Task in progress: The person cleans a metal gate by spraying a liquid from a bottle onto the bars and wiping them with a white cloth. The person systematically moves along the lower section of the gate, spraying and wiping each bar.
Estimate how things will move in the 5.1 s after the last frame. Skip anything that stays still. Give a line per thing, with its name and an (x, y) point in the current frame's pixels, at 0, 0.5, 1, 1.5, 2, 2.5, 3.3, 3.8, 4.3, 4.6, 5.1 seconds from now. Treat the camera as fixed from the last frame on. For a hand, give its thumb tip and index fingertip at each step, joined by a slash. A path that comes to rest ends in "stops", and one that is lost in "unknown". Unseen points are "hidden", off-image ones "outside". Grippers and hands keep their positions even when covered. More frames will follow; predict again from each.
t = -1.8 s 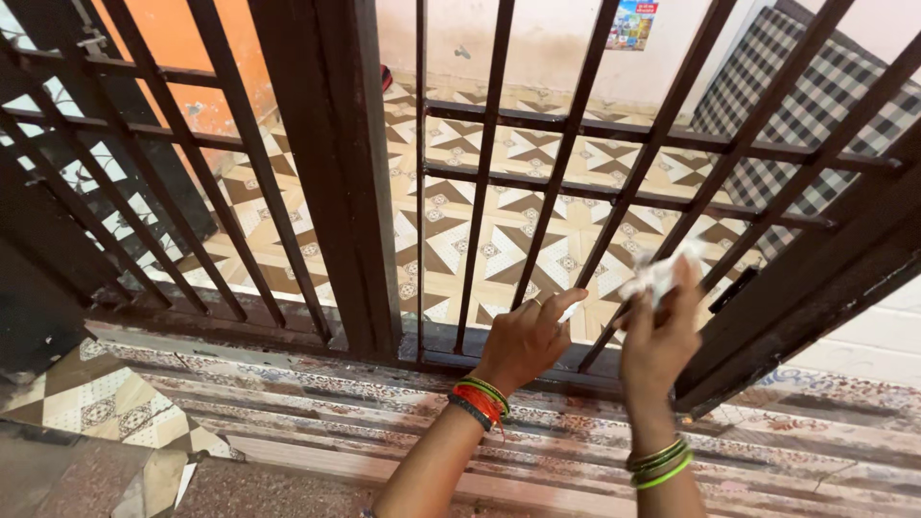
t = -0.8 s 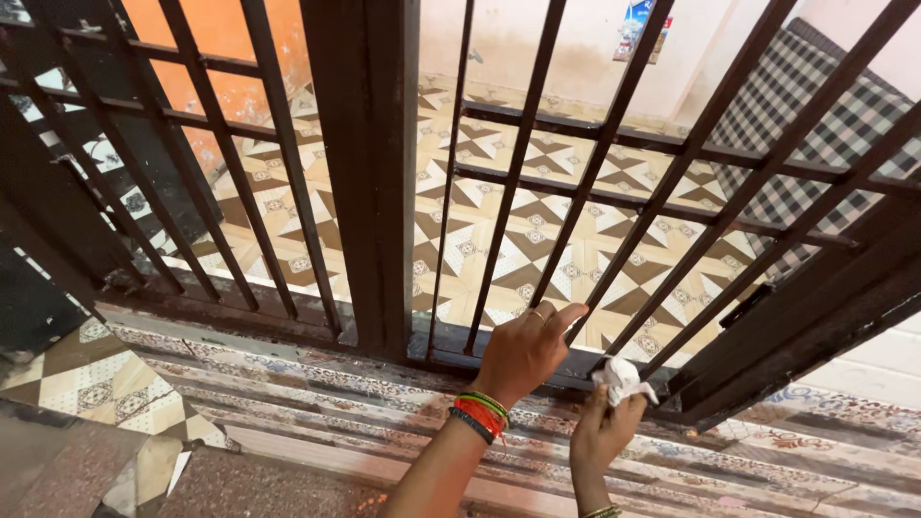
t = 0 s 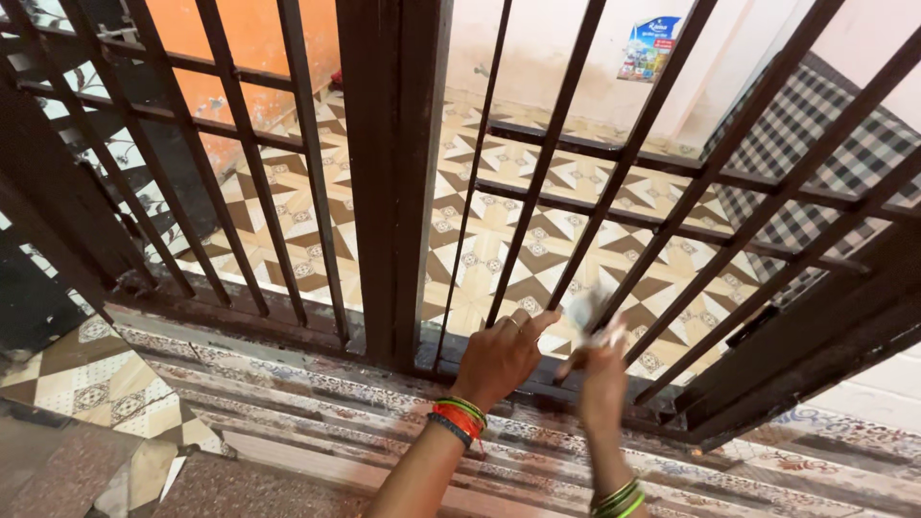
small spray bottle with white nozzle: (553, 338) (543, 336) (542, 338) (535, 332) (517, 342) (481, 338) (475, 339) (467, 342) (458, 336) (435, 330) (432, 334)
white cloth: (590, 317) (575, 345) (625, 281) (569, 370) (567, 294) (522, 336) (507, 360) (541, 324) (507, 362) (511, 268) (486, 360)
left hand: (533, 337)/(554, 308) (536, 342)/(547, 311) (538, 344)/(550, 313) (531, 342)/(546, 305) (526, 345)/(534, 314) (489, 339)/(489, 304) (483, 339)/(484, 305) (479, 342)/(479, 306) (464, 346)/(465, 309) (447, 335)/(445, 299) (444, 338)/(442, 302)
right hand: (609, 338)/(591, 330) (585, 347)/(587, 354) (633, 303)/(626, 295) (577, 373)/(575, 373) (562, 312)/(565, 296) (526, 343)/(529, 336) (512, 369)/(511, 363) (553, 337)/(547, 341) (496, 371)/(495, 362) (518, 287)/(509, 295) (494, 366)/(492, 375)

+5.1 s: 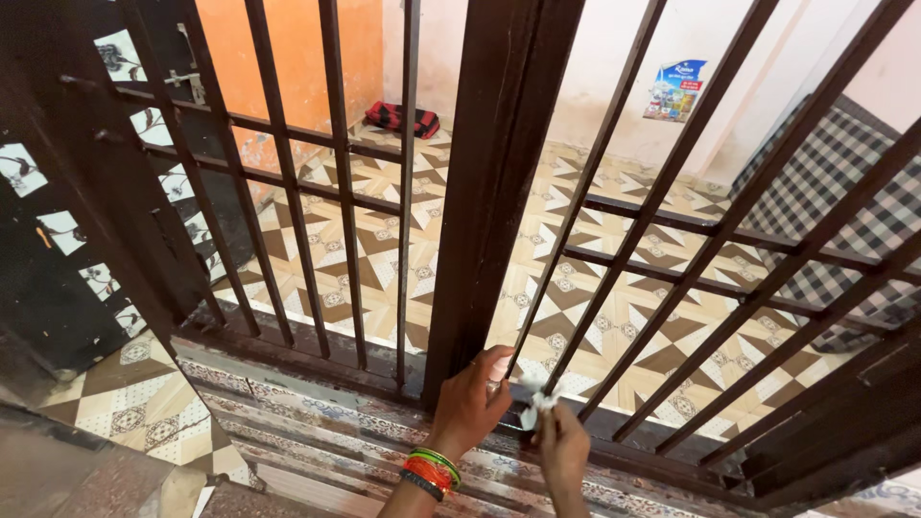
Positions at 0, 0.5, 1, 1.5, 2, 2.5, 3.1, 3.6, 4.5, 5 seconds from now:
small spray bottle with white nozzle: (495, 377) (494, 374) (485, 379) (479, 374) (479, 370) (472, 371) (476, 374) (469, 367) (436, 368) (413, 371)
white cloth: (537, 403) (566, 339) (537, 414) (571, 286) (538, 359) (543, 342) (567, 330) (521, 398) (518, 338) (461, 351)
left hand: (506, 381)/(506, 345) (506, 379)/(505, 342) (495, 384)/(496, 348) (490, 381)/(490, 346) (489, 378)/(489, 342) (484, 379)/(482, 343) (485, 382)/(485, 346) (482, 373)/(477, 339) (448, 375)/(445, 339) (426, 377)/(422, 336)
right hand: (545, 410)/(542, 419) (577, 352)/(572, 374) (529, 424)/(529, 410) (561, 317)/(565, 312) (529, 376)/(538, 376) (532, 352)/(548, 369) (555, 337)/(564, 342) (523, 410)/(535, 413) (519, 347)/(524, 335) (471, 358)/(476, 348)

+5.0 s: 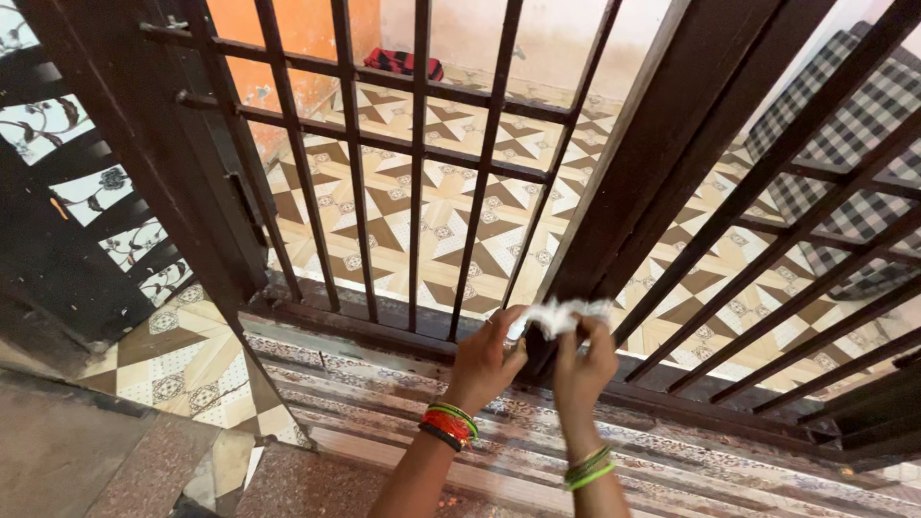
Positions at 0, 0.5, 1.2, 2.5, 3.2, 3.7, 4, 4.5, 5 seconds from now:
small spray bottle with white nozzle: (511, 338) (497, 335) (493, 338) (480, 333) (461, 328) (459, 324) (464, 329) (462, 326) (470, 323)
white cloth: (558, 317) (535, 369) (541, 332) (578, 289) (526, 360) (552, 286) (527, 328) (547, 272) (526, 326)
left hand: (522, 343)/(521, 302) (510, 340)/(507, 304) (504, 344)/(503, 310) (494, 339)/(490, 305) (474, 333)/(473, 300) (468, 333)/(470, 297) (475, 334)/(478, 299) (468, 334)/(474, 300) (477, 328)/(483, 295)
right hand: (569, 323)/(576, 313) (531, 380)/(526, 370) (542, 340)/(543, 336) (567, 308)/(570, 289) (519, 371)/(515, 358) (548, 284)/(573, 263) (523, 330)/(531, 331) (541, 284)/(563, 265) (522, 333)/(532, 336)

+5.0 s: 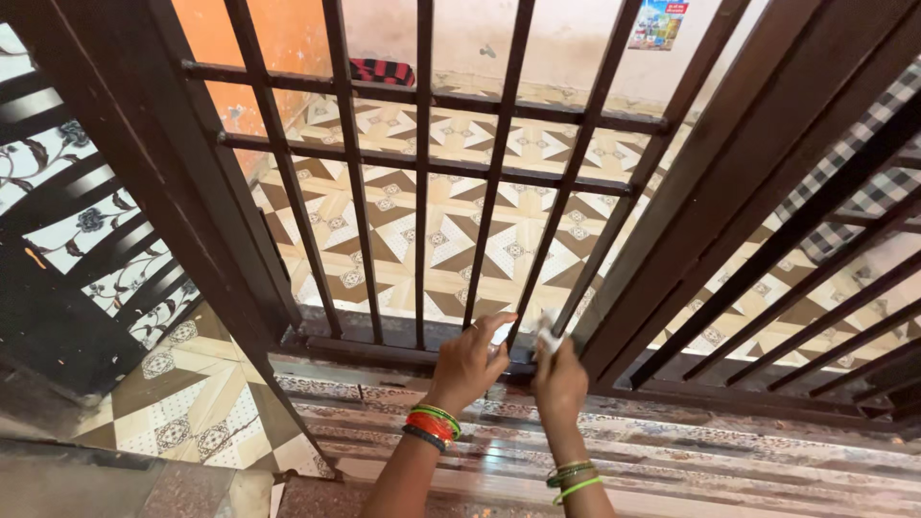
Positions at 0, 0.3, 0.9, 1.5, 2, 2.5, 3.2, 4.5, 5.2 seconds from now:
small spray bottle with white nozzle: (497, 341) (492, 342) (466, 343) (455, 332) (462, 331) (457, 336) (457, 331) (405, 331) (405, 336)
white cloth: (547, 335) (543, 369) (507, 333) (499, 326) (529, 290) (503, 363) (515, 367) (456, 348) (467, 325)
left hand: (503, 345)/(508, 311) (500, 345)/(502, 311) (483, 343)/(477, 311) (470, 334)/(461, 301) (474, 335)/(469, 301) (472, 336)/(464, 304) (471, 333)/(461, 299) (420, 334)/(409, 302) (421, 336)/(410, 305)
right hand: (544, 343)/(553, 344) (537, 389)/(543, 371) (497, 345)/(513, 310) (495, 329)/(509, 321) (541, 292)/(545, 269) (501, 358)/(510, 352) (512, 387)/(510, 365) (456, 348)/(467, 352) (464, 328)/(472, 333)

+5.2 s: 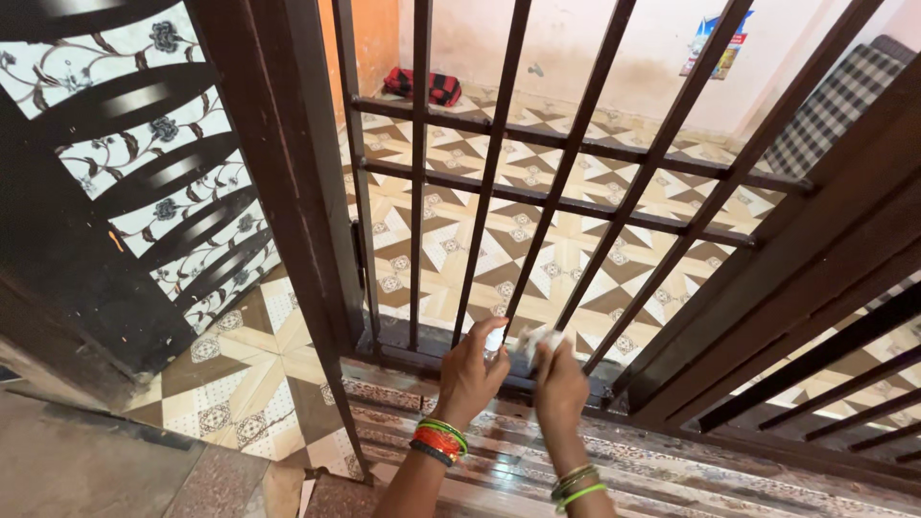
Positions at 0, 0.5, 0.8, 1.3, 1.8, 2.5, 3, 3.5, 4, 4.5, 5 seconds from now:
small spray bottle with white nozzle: (491, 347) (473, 343) (456, 345) (441, 345) (428, 350) (411, 356) (401, 355) (409, 361) (418, 362) (398, 367) (386, 362)
white cloth: (544, 341) (525, 369) (494, 343) (504, 328) (531, 256) (486, 359) (484, 246) (456, 353) (478, 265) (452, 351) (438, 349)
left hand: (505, 348)/(499, 317) (487, 347)/(480, 314) (471, 345)/(461, 314) (455, 349)/(448, 317) (441, 353)/(433, 320) (425, 361)/(419, 328) (416, 360)/(407, 327) (423, 365)/(415, 333) (432, 367)/(423, 335) (413, 371)/(399, 337) (401, 365)/(389, 331)
right hand: (542, 344)/(548, 349) (523, 389)/(523, 357) (501, 350)/(499, 343) (503, 326)/(507, 343) (534, 268)/(550, 247) (472, 377)/(480, 353) (489, 256)/(492, 238) (455, 356)/(464, 341) (475, 267)/(469, 281) (453, 366)/(455, 340) (440, 356)/(443, 334)

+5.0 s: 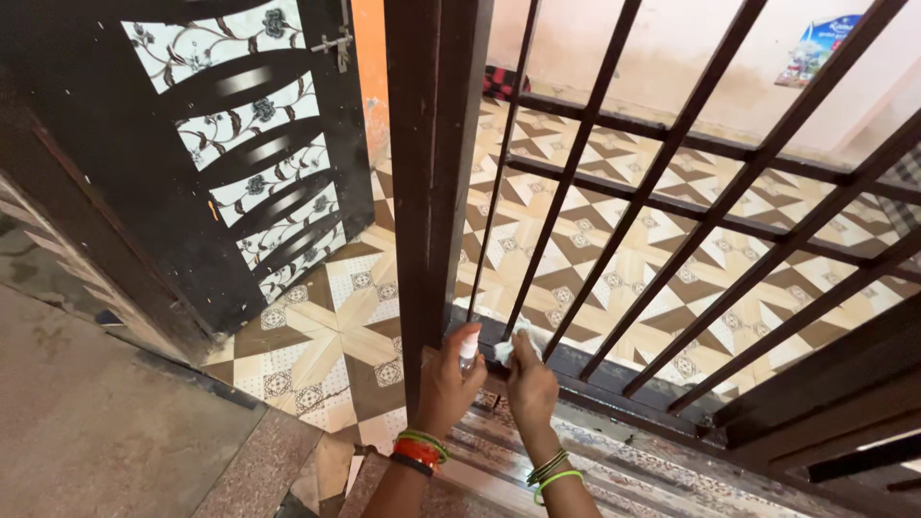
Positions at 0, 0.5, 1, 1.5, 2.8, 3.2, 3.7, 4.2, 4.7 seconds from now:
small spray bottle with white nozzle: (468, 353) (470, 328) (461, 333) (450, 341) (441, 347) stops
white cloth: (512, 345) (526, 256) (515, 280) (501, 310) (495, 299) (498, 297) (496, 303) (498, 334) (540, 244)
left hand: (481, 358)/(473, 322) (482, 336)/(477, 305) (473, 340)/(470, 309) (465, 347)/(463, 314) (453, 352)/(449, 318) stops
right hand: (515, 353)/(518, 331) (531, 260)/(531, 266) (519, 286)/(519, 288) (508, 313)/(514, 321) (512, 316)/(497, 292) (509, 321)/(496, 299) (510, 317)/(502, 293) (505, 341)/(499, 335) (535, 253)/(534, 238)

